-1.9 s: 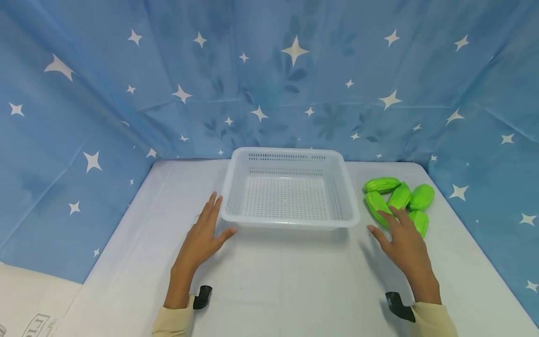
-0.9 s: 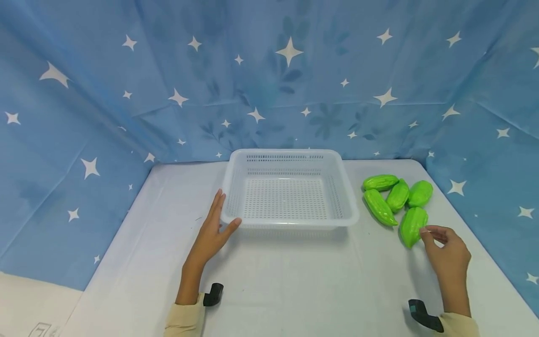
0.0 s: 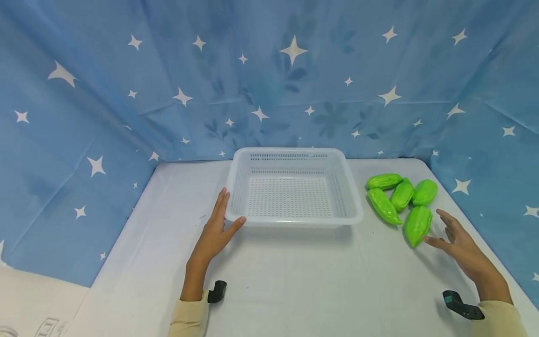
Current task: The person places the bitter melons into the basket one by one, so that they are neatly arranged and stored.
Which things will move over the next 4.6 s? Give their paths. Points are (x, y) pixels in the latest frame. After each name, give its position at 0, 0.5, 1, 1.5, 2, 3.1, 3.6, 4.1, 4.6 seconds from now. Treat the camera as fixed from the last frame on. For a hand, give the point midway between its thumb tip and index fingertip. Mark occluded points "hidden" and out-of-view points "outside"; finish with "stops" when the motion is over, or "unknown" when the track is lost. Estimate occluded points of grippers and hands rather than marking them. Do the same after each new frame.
green bitter melon: (418, 227) (419, 226) (419, 226) (419, 227) (419, 228) (425, 245) (420, 252) (406, 224) (368, 187)
right hand: (436, 221) (427, 218) (424, 218) (424, 219) (424, 222) (427, 241) (430, 248) (414, 218) (375, 187)

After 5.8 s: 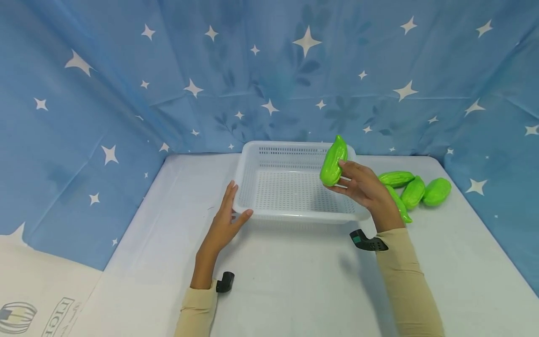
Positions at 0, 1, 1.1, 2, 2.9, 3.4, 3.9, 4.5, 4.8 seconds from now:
green bitter melon: (334, 162) (284, 164) (281, 166) (273, 179) (270, 182) (268, 181) (266, 182) stops
right hand: (342, 162) (289, 162) (286, 164) (277, 178) (273, 182) (273, 180) (274, 178) (271, 177) (267, 178)

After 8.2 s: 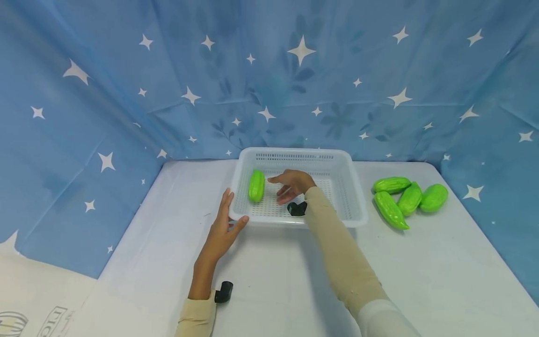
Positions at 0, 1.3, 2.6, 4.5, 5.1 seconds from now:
right hand: (279, 179) (298, 162) (422, 204) (450, 193) (449, 195)

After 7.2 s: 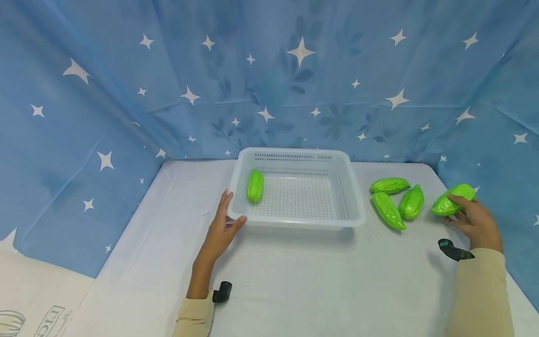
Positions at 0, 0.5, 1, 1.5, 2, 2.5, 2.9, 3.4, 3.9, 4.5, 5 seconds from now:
green bitter melon: (453, 200) (437, 190) (420, 178) (401, 178) (388, 174) (375, 171) (362, 167) (356, 165) (348, 164) (330, 164) (316, 165)

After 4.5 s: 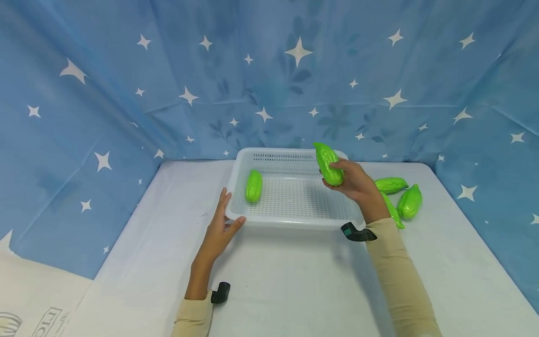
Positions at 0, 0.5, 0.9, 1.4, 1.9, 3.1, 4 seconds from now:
green bitter melon: (328, 164) (314, 165) (297, 167) (285, 167) (277, 170) (270, 184) (270, 186)
right hand: (334, 159) (316, 161) (301, 161) (288, 166) (282, 167) (280, 176) (278, 181)

